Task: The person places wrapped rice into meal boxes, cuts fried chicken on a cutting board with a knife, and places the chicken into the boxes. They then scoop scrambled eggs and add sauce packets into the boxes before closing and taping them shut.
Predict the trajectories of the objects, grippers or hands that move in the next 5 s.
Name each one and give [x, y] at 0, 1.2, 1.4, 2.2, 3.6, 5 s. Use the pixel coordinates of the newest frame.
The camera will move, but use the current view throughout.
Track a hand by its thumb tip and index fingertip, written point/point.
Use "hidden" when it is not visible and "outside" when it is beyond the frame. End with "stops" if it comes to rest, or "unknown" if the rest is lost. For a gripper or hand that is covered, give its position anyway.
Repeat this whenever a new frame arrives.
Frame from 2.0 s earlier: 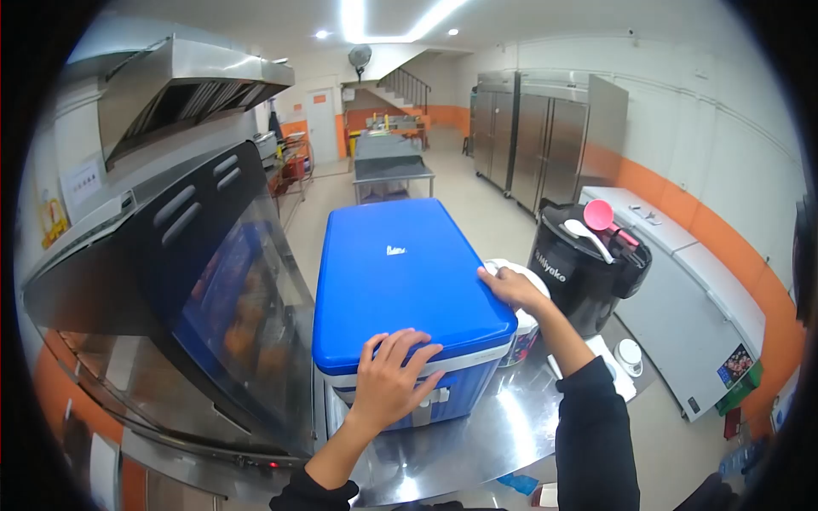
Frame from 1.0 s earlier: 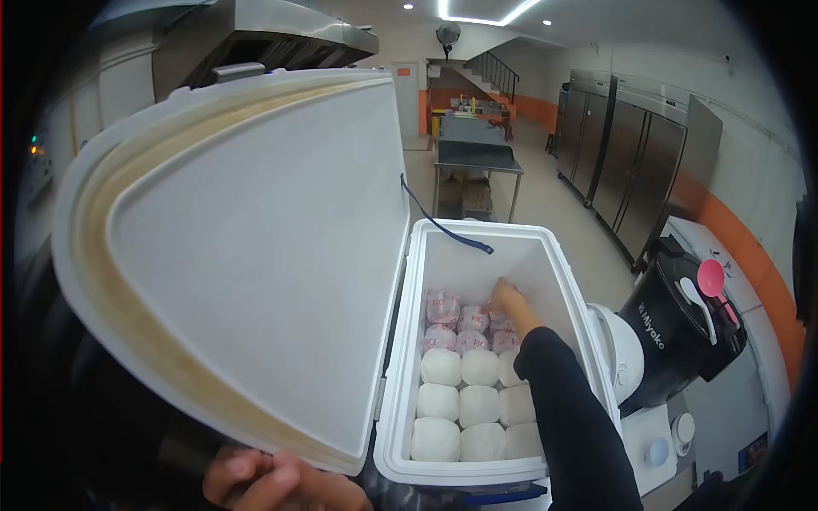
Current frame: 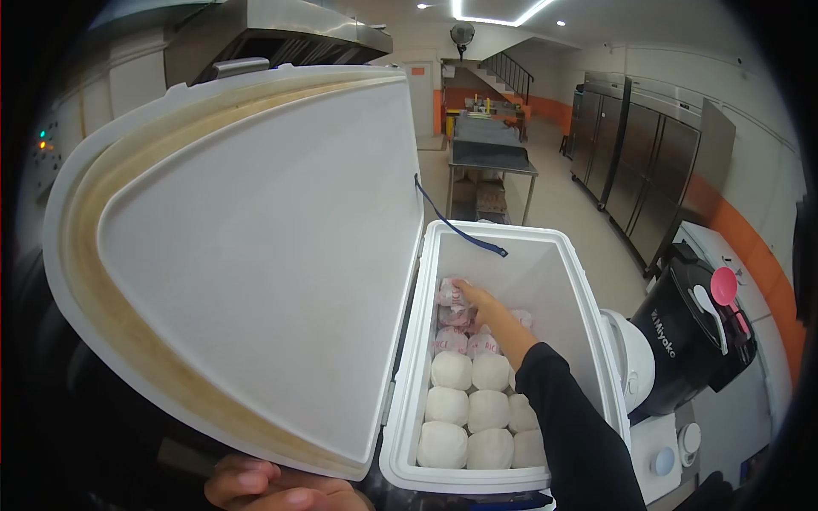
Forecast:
blue cooler lid: [256, 262] [273, 263] [310, 254] [592, 411] hidden hidden
wrapped rice ball: [452, 299] [472, 292] [521, 242] [707, 472] hidden hidden
wrapped rice ball: hidden [470, 315] [507, 272] [683, 484] hidden hidden
left hand: [319, 491]/[302, 480] [286, 465]/[175, 386] [253, 411]/[163, 307] [634, 483]/[655, 460] unknown
right hand: [449, 280]/[457, 294] [474, 275]/[458, 286] [542, 226]/[502, 236] unknown

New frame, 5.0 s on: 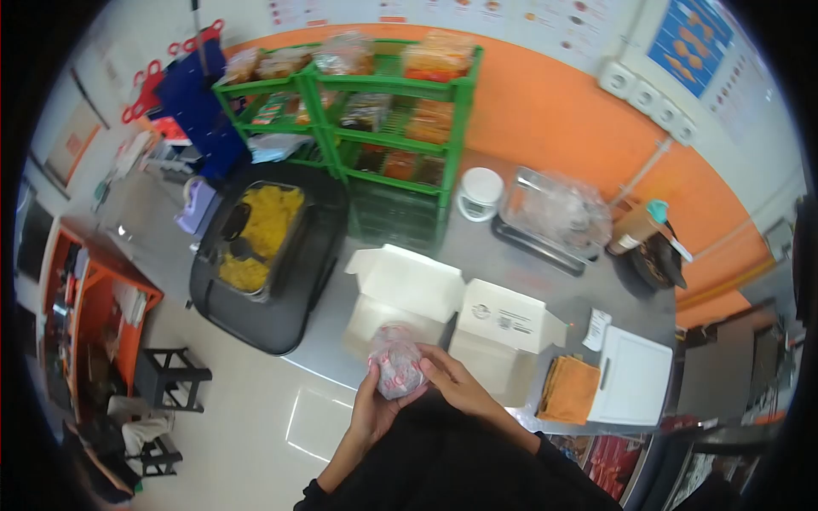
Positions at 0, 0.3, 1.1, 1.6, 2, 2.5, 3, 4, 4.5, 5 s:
wrapped rice ball: [397, 367] [487, 367] [479, 378] stops
left hand: [369, 360]/[398, 349] [475, 359]/[465, 342] [469, 397]/[470, 375] [594, 299]/[600, 291] [672, 403]/[689, 407] [694, 488]/[707, 473] [727, 455]/[731, 465] unknown
right hand: [421, 362]/[411, 350] [516, 362]/[507, 351] [589, 233]/[594, 232] [604, 325]/[613, 320] [624, 456]/[630, 454] outside [668, 499]/[676, 497] [698, 483]/[706, 479] outside unknown

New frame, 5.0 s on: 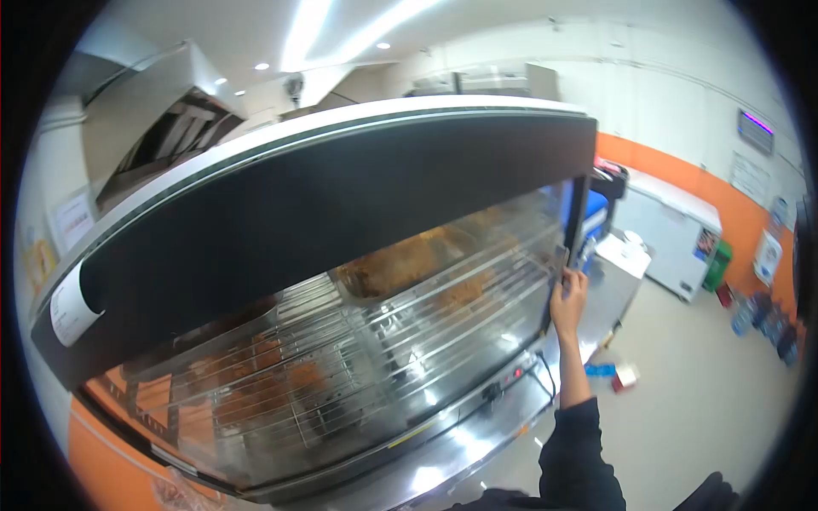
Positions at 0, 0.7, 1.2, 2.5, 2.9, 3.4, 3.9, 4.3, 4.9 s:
sliding glass warmer door: [473, 307] [303, 392] [303, 392] [303, 392] [303, 392] hidden hidden hidden hidden
fried chicken fillet: hidden hidden hidden [411, 264] [414, 335] outside outside outside outside
left hand: [168, 485]/[163, 477] [517, 343]/[497, 333] [472, 242]/[429, 242] [433, 262]/[450, 223] [467, 343]/[418, 335] unknown
right hand: [560, 282]/[563, 271] [465, 379]/[453, 344] [469, 267]/[465, 242] [480, 263]/[476, 249] [496, 302]/[500, 272] outside unknown

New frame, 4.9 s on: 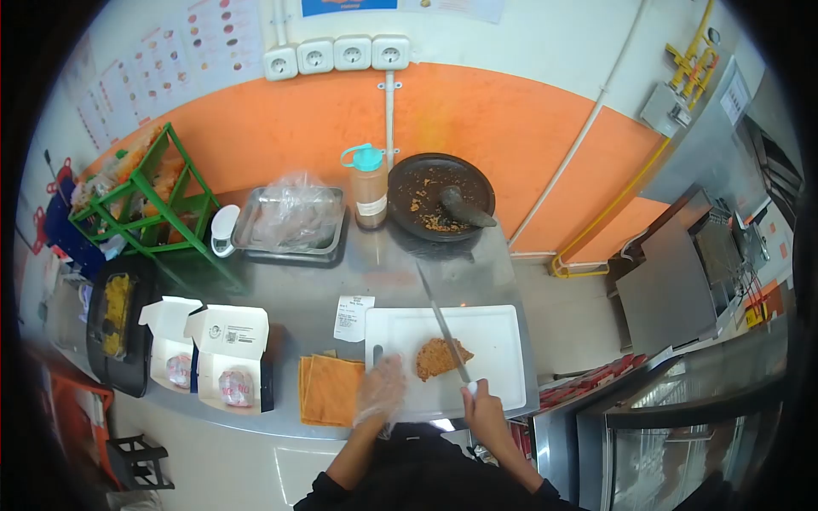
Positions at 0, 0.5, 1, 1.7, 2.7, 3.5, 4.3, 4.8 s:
white-handled knife: [447, 336] [446, 364] [447, 357] [458, 353] [471, 342] [427, 357] [424, 370] [455, 345]
left hand: [404, 361]/[396, 360] [463, 298]/[464, 274] unknown
right hand: [462, 389]/[475, 387] [451, 395]/[466, 397] [453, 389]/[469, 390] [463, 381]/[477, 384] [476, 373]/[490, 375] [439, 382]/[455, 382] [433, 392]/[447, 393] [479, 398]/[482, 400]

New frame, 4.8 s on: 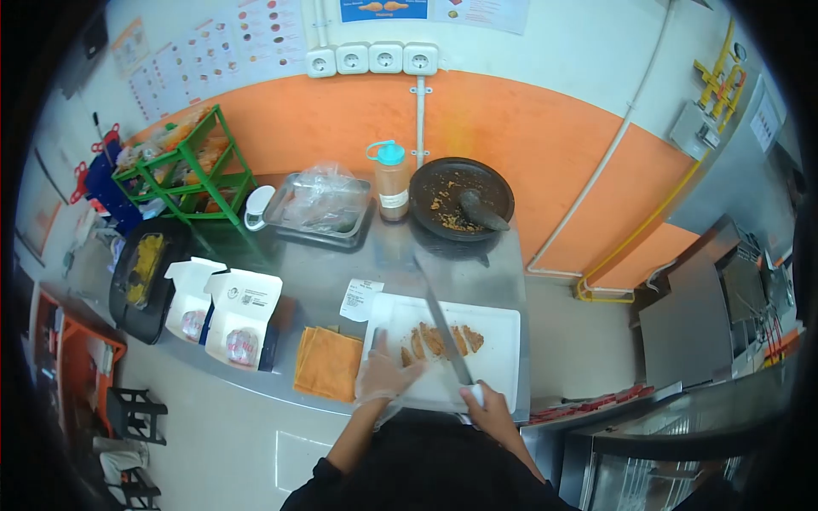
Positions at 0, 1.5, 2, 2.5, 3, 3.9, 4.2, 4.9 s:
fried chicken fillet: [442, 341] [442, 341] [442, 341] [459, 335] [297, 338] hidden hidden hidden
white-handled knife: [446, 335] [461, 323] [496, 332] [525, 339] [479, 324] [460, 454] outside hidden
left hand: [418, 366]/[381, 333] [253, 346]/[251, 335] [451, 350]/[419, 328] [479, 345]/[476, 334] [317, 337]/[297, 328] [250, 340]/[255, 324] unknown
right hand: [460, 390]/[465, 395] [476, 372]/[483, 379] [507, 385]/[513, 391] [529, 386]/[531, 391] [497, 378]/[504, 386] [451, 465]/[465, 457] unknown

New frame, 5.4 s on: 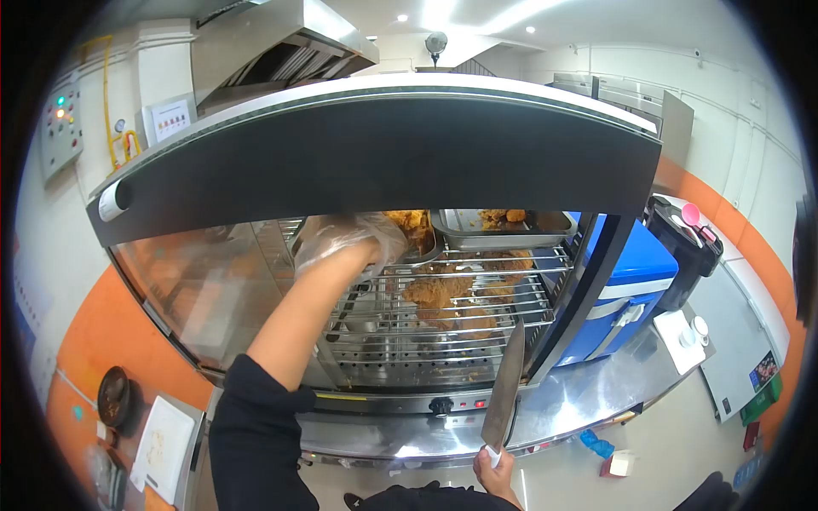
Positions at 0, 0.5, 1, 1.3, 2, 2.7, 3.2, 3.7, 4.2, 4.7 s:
sliding glass warmer door: [230, 300] [230, 300] [230, 300] [230, 300] [230, 300] [234, 316] [424, 265] hidden hidden hidden
white-handled knife: [505, 393] [512, 396] [486, 397] [476, 394] [494, 380] [365, 358] [587, 278] [288, 393] [153, 410] [156, 428]
large fried chicken fillet: hidden hidden [376, 227] [385, 230] [364, 298] [172, 471] outside [153, 465] [153, 424] [148, 427]
left hand: [411, 219]/[397, 200] [366, 215]/[353, 192] [356, 241]/[358, 216] [350, 240]/[360, 213] [312, 323]/[327, 301] [165, 488]/[162, 479] outside [143, 469]/[148, 471] [141, 420]/[150, 424] [134, 434]/[134, 436]
right hand: [478, 450]/[478, 455] [487, 452]/[483, 455] [472, 453]/[475, 458] [466, 449]/[472, 454] [441, 423]/[455, 425] [337, 349]/[357, 350] [543, 335]/[555, 328] [382, 357]/[405, 365] [156, 421]/[166, 419] [171, 445]/[181, 445]

